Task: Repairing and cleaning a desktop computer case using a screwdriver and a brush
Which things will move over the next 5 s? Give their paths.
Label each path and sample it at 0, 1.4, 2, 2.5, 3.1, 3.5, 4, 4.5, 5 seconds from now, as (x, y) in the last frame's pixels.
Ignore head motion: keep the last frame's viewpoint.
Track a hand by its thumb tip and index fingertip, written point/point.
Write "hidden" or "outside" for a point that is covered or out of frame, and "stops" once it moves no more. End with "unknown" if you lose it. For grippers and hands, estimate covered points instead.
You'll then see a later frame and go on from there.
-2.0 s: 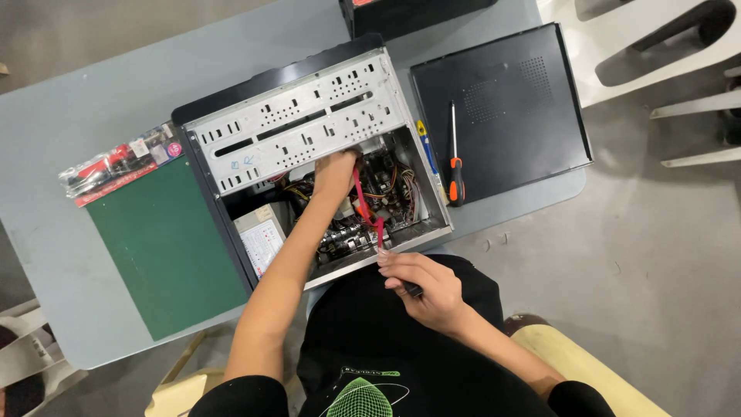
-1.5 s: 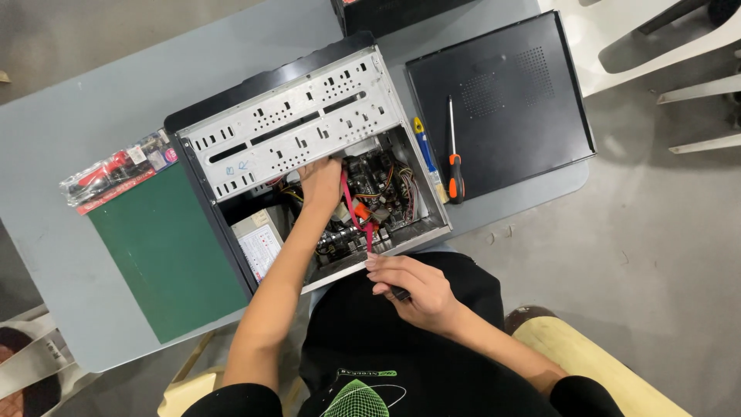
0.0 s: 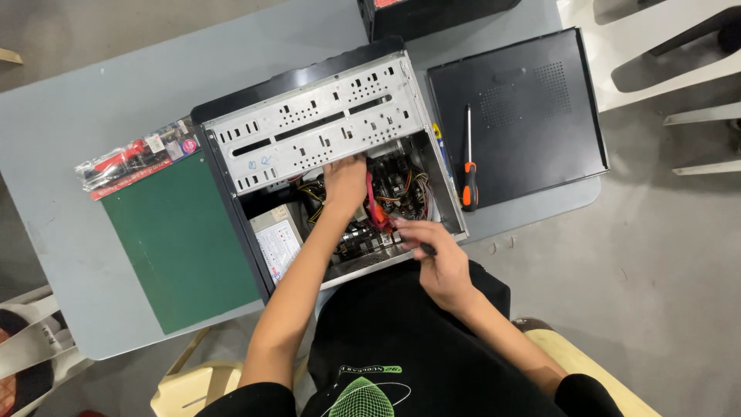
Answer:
red SATA cable: (376, 217) (348, 228) (344, 226) (359, 230) (354, 231) (361, 230) stops
left hand: (364, 176)/(366, 156) (401, 157)/(409, 147) stops
right hand: (417, 250)/(399, 234) (412, 185)/(416, 181) (408, 180)/(409, 179) (417, 176)/(422, 177) (411, 173)/(417, 175) (417, 179)/(421, 175) (417, 178)/(420, 175) (416, 179)/(418, 181) (411, 173)/(421, 169)

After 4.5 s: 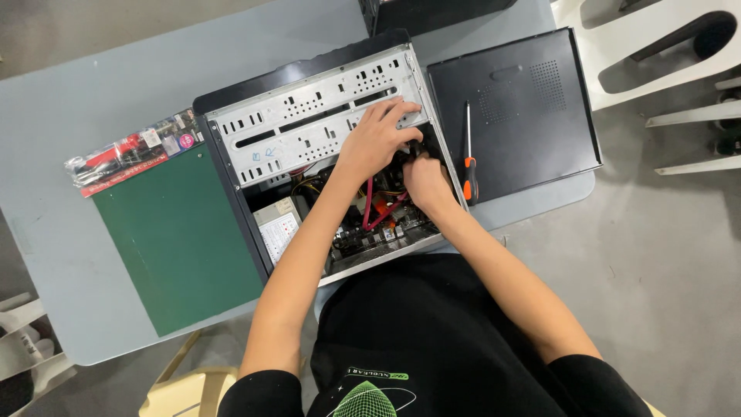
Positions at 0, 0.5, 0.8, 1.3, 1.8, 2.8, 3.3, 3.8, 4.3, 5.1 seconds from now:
open desktop computer case: (330, 162) (330, 162) (330, 162) (330, 162) (330, 162) (330, 162) (335, 169) (338, 166) (338, 168) (354, 167)
left hand: (407, 144)/(413, 137) (410, 144)/(414, 136) (409, 145)/(414, 136) (408, 145)/(414, 136) (409, 148)/(413, 139) (278, 178)/(276, 136) (245, 198)/(208, 164) (243, 195)/(207, 162) (240, 197)/(200, 159) (201, 170)/(184, 160)
right hand: (417, 170)/(419, 172) (413, 164)/(422, 160) (410, 164)/(417, 161) (413, 166)/(418, 160) (410, 159)/(417, 158) (435, 149)/(425, 135) (441, 156)/(440, 157) (439, 158)/(439, 158) (440, 157)/(442, 156) (433, 153)/(444, 158)

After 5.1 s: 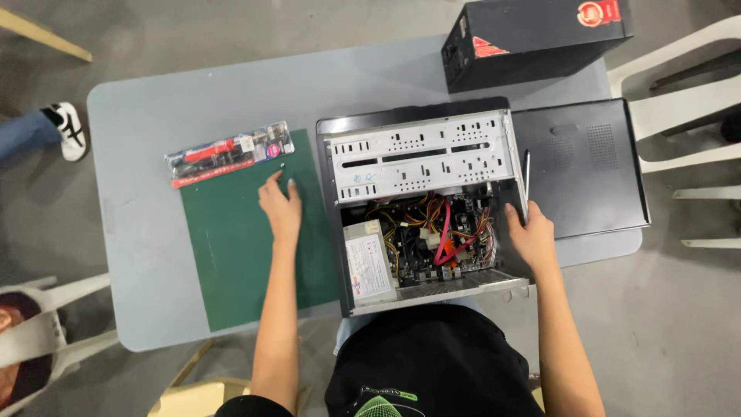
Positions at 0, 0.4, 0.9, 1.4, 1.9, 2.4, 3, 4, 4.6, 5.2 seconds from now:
open desktop computer case: (421, 206) (419, 215) (403, 215) (409, 209) stops
black vented side panel: (578, 169) (578, 169) (578, 169) (578, 169) (578, 169) (578, 169) (560, 176) hidden (456, 206) (482, 229)
blue and yellow paintbrush: hidden hidden hidden (500, 198) (530, 192) (521, 195) (662, 195) hidden (698, 258) (480, 191)
orange and black screwdriver: (527, 191) (527, 191) (527, 191) (527, 191) (528, 213) (510, 223) hidden hidden hidden hidden
left hand: (290, 182)/(279, 171) (290, 180)/(282, 171) (308, 210)/(306, 203) (329, 218)/(321, 213) (337, 217)/(324, 214) (339, 217)/(327, 213) (339, 220)/(325, 215) (474, 275)/(488, 245) (338, 223)/(336, 211) (382, 229)/(386, 206)
right hand: (509, 208)/(516, 214) (501, 207)/(517, 213) (520, 216)/(526, 211) (502, 202)/(507, 203) (523, 203)/(533, 202) (521, 192)/(522, 192) (653, 190)/(653, 194) unknown

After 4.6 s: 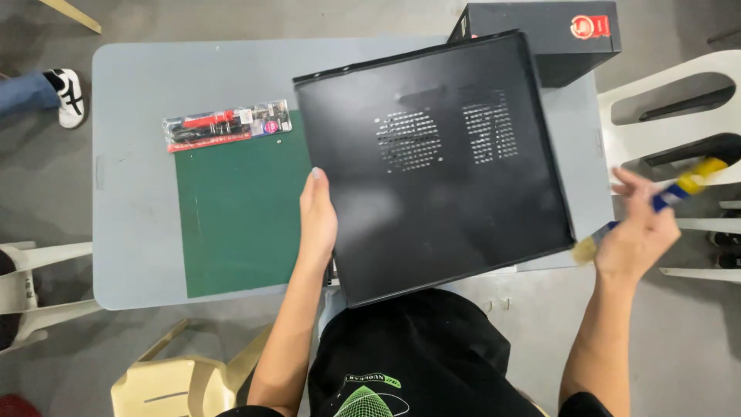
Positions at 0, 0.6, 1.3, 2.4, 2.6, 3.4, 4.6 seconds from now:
black vented side panel: (434, 168) (456, 188) (426, 157) (413, 186) (416, 174) (437, 172) (432, 210)
blue and yellow paintbrush: (651, 208) (451, 133) (410, 258) (451, 246) (444, 280) (465, 253) (452, 245)
left hand: (318, 173)/(319, 169) (360, 178)/(367, 162) (313, 165)/(332, 156) (308, 194)/(330, 188) (302, 191)/(323, 186) (313, 183)/(330, 181) (327, 212)/(344, 208)
right hand: (642, 191)/(615, 177) (442, 121)/(436, 130) (402, 259)/(394, 272) (442, 248)/(433, 251) (438, 280)/(422, 284) (445, 256)/(439, 256) (434, 227)/(428, 223)

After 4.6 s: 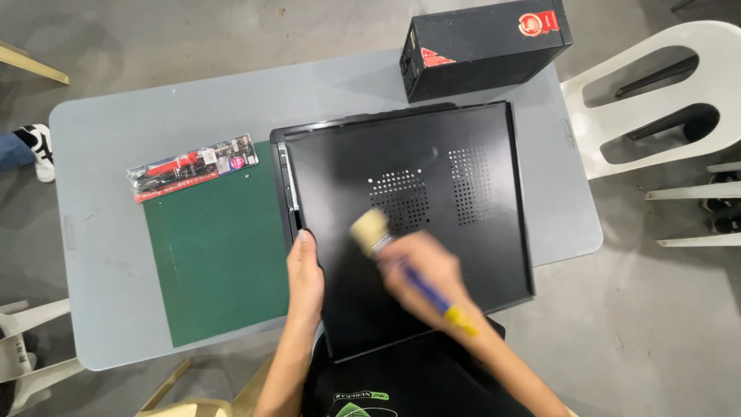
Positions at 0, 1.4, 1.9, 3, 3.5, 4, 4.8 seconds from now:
black vented side panel: (409, 226) (434, 253) (406, 222) (383, 231) (397, 244) (409, 245) (379, 209)
blue and yellow paintbrush: (415, 276) (421, 222) (405, 352) (509, 241) (490, 210) (470, 200) (438, 309)
left hand: (299, 245)/(318, 238) (323, 249)/(346, 229) (300, 245)/(321, 249) (273, 250)/(296, 238) (292, 256)/(310, 238) (329, 250)/(332, 229) (284, 245)/(299, 237)
right hand: (394, 259)/(388, 256) (390, 212)/(394, 181) (390, 363)/(381, 356) (484, 227)/(485, 211) (467, 205)/(466, 189) (453, 184)/(452, 158) (409, 308)/(396, 309)

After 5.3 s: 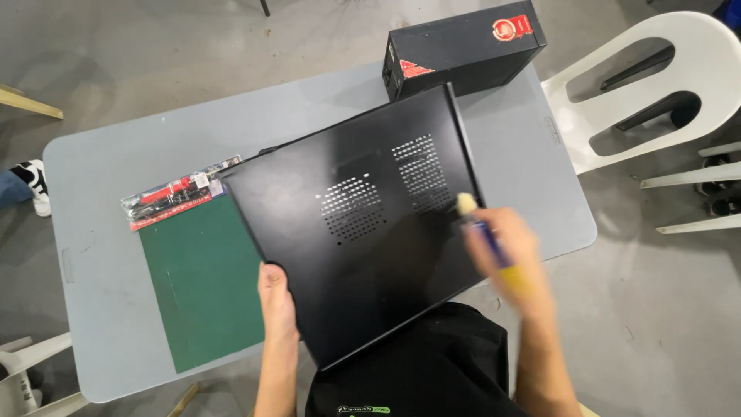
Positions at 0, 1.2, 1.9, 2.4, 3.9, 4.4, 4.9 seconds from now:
black vented side panel: (361, 220) (413, 239) (446, 223) (463, 255) (401, 244) (317, 172) (342, 181)
blue and yellow paintbrush: (491, 243) (444, 227) (667, 232) (609, 216) (484, 203) (558, 224) (537, 258)
left hand: (269, 265)/(275, 249) (298, 257)/(318, 249) (279, 267)/(274, 258) (318, 224)/(319, 231) (286, 262)/(300, 248) (216, 233)/(209, 217) (235, 235)/(230, 236)
right hand: (469, 234)/(468, 220) (427, 209)/(425, 209) (640, 195)/(628, 196) (609, 215)/(577, 197) (455, 172)/(454, 169) (514, 213)/(503, 190) (550, 236)/(476, 218)

